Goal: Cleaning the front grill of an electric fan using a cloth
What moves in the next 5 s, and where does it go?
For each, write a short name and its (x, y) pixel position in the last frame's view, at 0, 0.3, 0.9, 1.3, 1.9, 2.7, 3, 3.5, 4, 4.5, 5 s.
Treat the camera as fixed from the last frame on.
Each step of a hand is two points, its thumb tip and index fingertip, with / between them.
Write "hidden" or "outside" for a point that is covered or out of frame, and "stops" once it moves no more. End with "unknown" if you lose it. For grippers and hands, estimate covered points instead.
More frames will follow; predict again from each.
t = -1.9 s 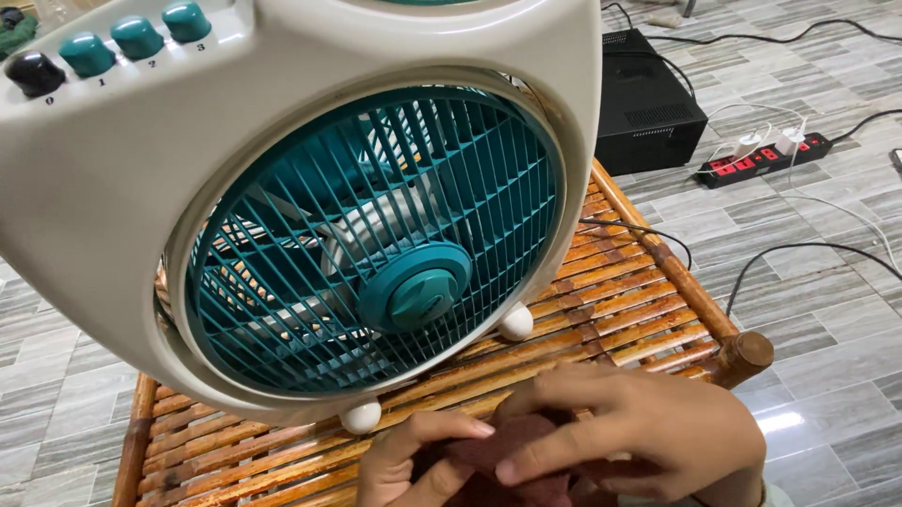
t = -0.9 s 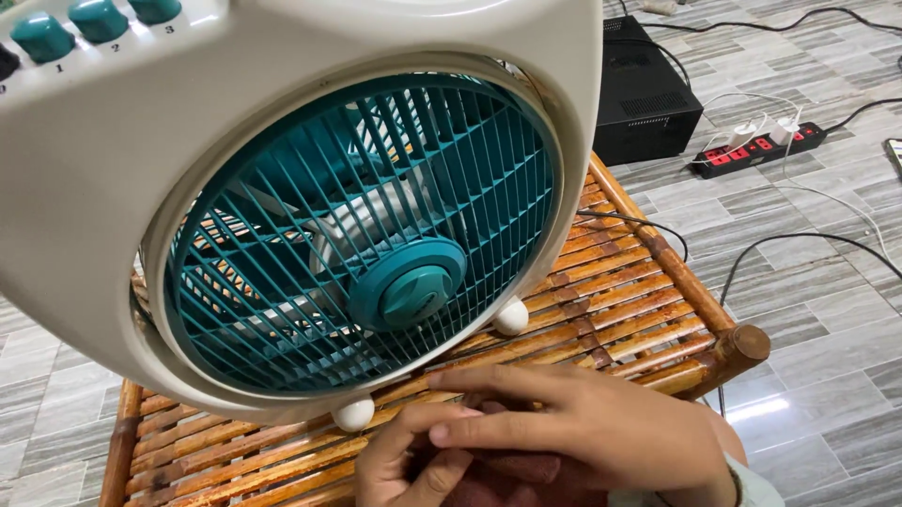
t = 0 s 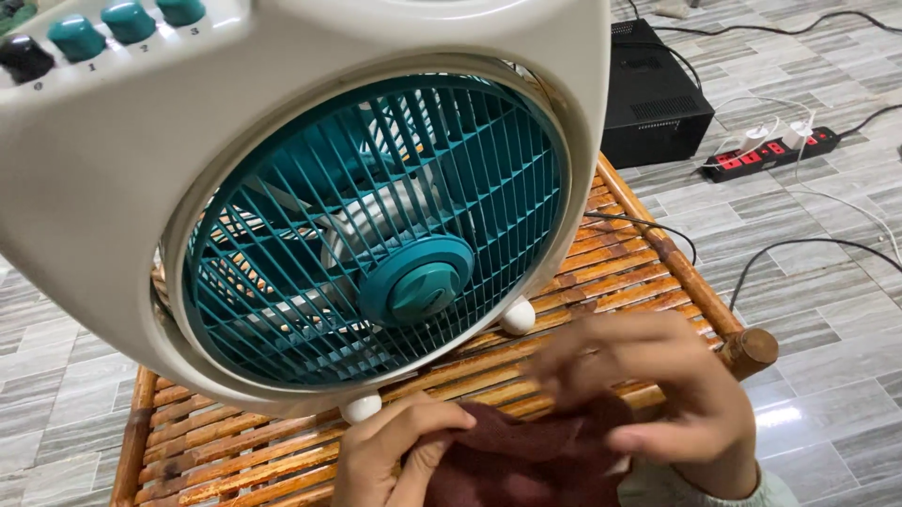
dark maroon cloth: (524, 458) (489, 454) (468, 445) (459, 448) (490, 434) (476, 423) (493, 431) (491, 397) (523, 391) (486, 381) (445, 420)
left hand: (456, 438)/(471, 429) (440, 447)/(457, 428) (433, 441)/(414, 412) (439, 444)/(407, 404) (464, 414)/(479, 387) (450, 411)/(437, 389) (481, 430)/(442, 361) (478, 366)/(429, 364) (475, 355)/(439, 338) (473, 342)/(458, 333) (412, 358)/(433, 305)
right hand: (610, 455)/(565, 419) (510, 428)/(512, 435) outside/(459, 396) (496, 440)/(467, 407) (521, 458)/(510, 406) (475, 439)/(451, 348) (494, 444)/(468, 369) (498, 433)/(467, 330) (558, 413)/(535, 297) outside/(493, 332) (442, 398)/(502, 378)

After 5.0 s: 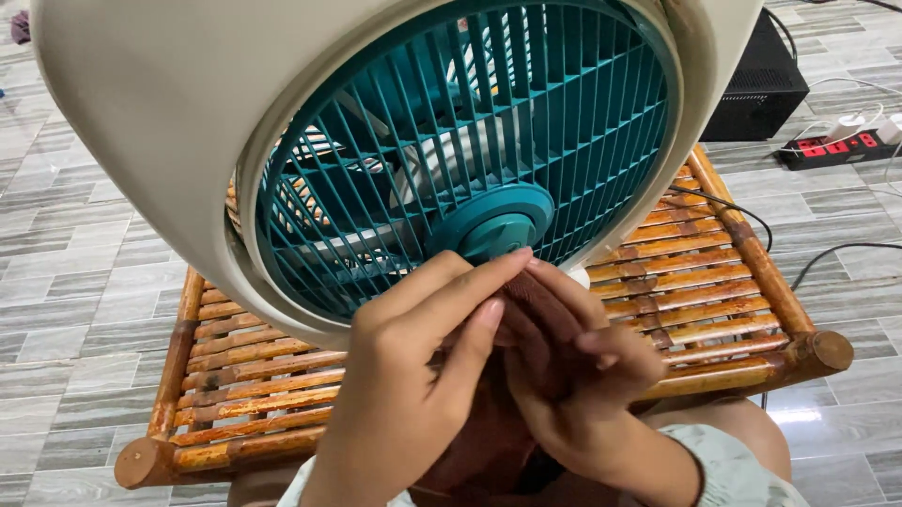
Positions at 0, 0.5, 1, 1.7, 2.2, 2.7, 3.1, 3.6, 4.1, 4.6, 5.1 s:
dark maroon cloth: (519, 380) (570, 408) (622, 283) (600, 278) (600, 295) (595, 287) (589, 296) (581, 317) (612, 309) (629, 329) (621, 309)
left hand: (498, 311)/(529, 257) (454, 324)/(438, 321) (382, 315)/(241, 286) (381, 312)/(265, 286) (378, 311)/(266, 284) (379, 316)/(263, 288) (379, 320)/(263, 288) (384, 320)/(267, 285) (383, 322)/(269, 287) (383, 330)/(270, 292) (379, 324)/(264, 290)
right hand: (503, 360)/(585, 346) (567, 385)/(574, 321) (583, 164)/(596, 112) (572, 136)/(569, 86) (581, 145)/(558, 111) (557, 125)/(565, 80) (551, 123)/(567, 87) (534, 147)/(548, 129) (556, 137)/(574, 105) (544, 118)/(558, 102) (539, 120)/(554, 114)

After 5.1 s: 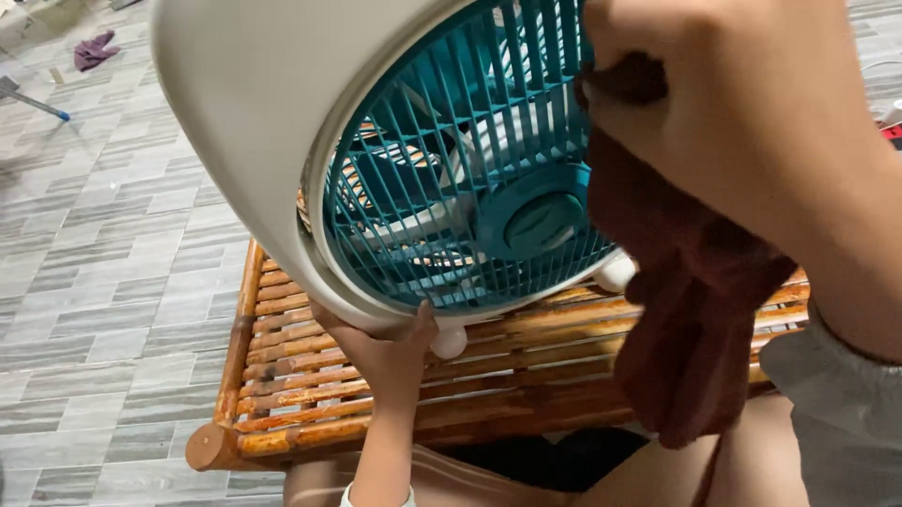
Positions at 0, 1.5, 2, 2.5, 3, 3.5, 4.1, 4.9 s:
dark maroon cloth: (688, 268) (677, 248) (682, 274) (669, 283) (666, 275) (705, 254) (686, 272) (676, 263)
right hand: (597, 87)/(614, 78) (618, 91)/(656, 57) (622, 122)/(625, 95) (611, 120)/(634, 114) (601, 106)/(626, 95) (666, 84)/(682, 54) (633, 120)/(656, 104) (621, 97)/(638, 65)

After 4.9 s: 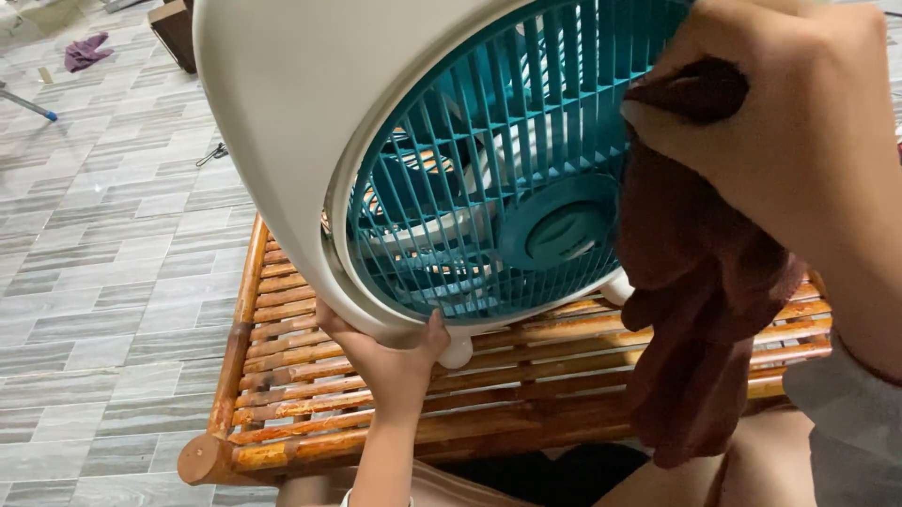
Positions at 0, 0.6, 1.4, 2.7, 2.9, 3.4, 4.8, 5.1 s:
dark maroon cloth: (702, 275) (692, 283) (727, 314) (726, 324) (721, 314) (693, 300) (700, 275) (709, 269)
right hand: (651, 107)/(671, 75) (648, 96)/(675, 85) (643, 124)/(666, 110) (638, 149)/(668, 138) (636, 147)/(662, 134) (637, 114)/(664, 102) (668, 96)/(694, 73) (694, 88)/(712, 64)

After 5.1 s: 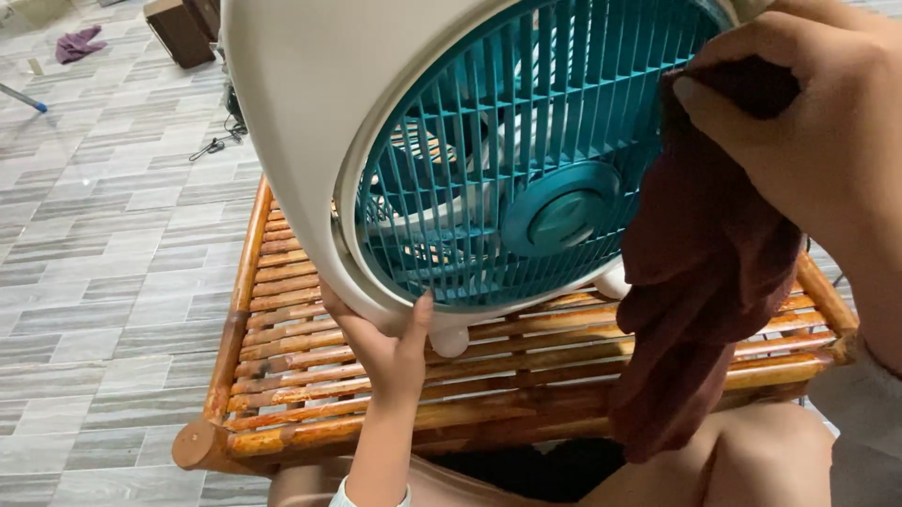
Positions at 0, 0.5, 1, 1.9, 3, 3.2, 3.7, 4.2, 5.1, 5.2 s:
dark maroon cloth: (708, 261) (702, 256) (700, 262) (689, 266) (689, 282) (695, 281) (695, 272) (688, 265) (677, 276) (684, 283)
left hand: (428, 297)/(328, 263) (447, 284)/(322, 254) (460, 275)/(323, 270) (452, 293)/(331, 278) (446, 293)/(330, 280) (445, 294)/(330, 283) (427, 299)/(327, 278) (426, 295)/(330, 275) (457, 292)/(332, 271) (455, 289)/(334, 280)
right hand: (697, 83)/(715, 59) (691, 82)/(692, 59) (666, 92)/(662, 69) (653, 82)/(674, 73) (658, 106)/(685, 101) (662, 96)/(681, 88) (670, 84)/(684, 78) (650, 83)/(658, 71) (626, 91)/(644, 78) (644, 108)/(662, 93)

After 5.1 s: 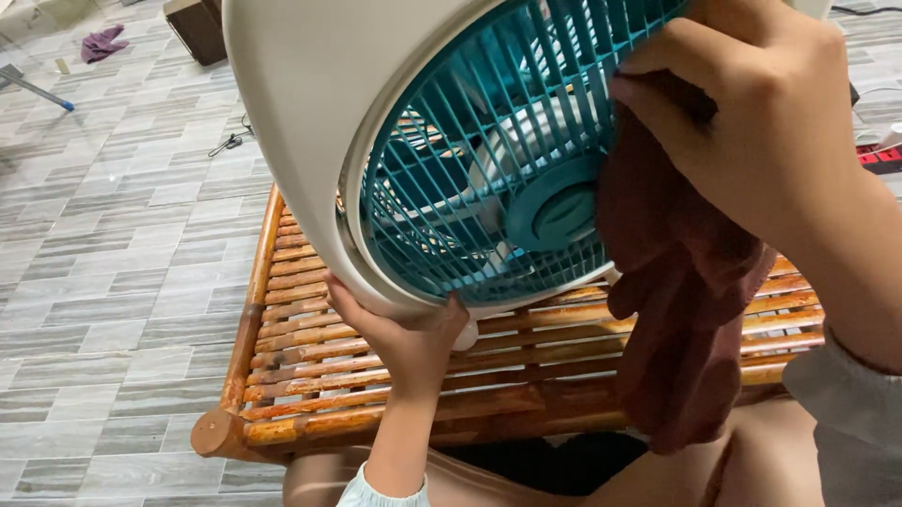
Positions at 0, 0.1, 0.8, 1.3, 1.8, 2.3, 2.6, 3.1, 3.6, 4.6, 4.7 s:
dark maroon cloth: (679, 268) (686, 275) (701, 256) (722, 247) (721, 249) (717, 257) (713, 234) (697, 243) (696, 260) (692, 240) (694, 253)
right hand: (626, 82)/(644, 69) (645, 100)/(662, 83) (680, 94)/(691, 66) (685, 83)/(683, 54) (670, 74)/(673, 54) (671, 84)/(677, 78) (661, 49)/(686, 32) (663, 66)/(684, 47) (659, 92)/(692, 92) (645, 43)/(681, 36) (656, 69)/(697, 66)

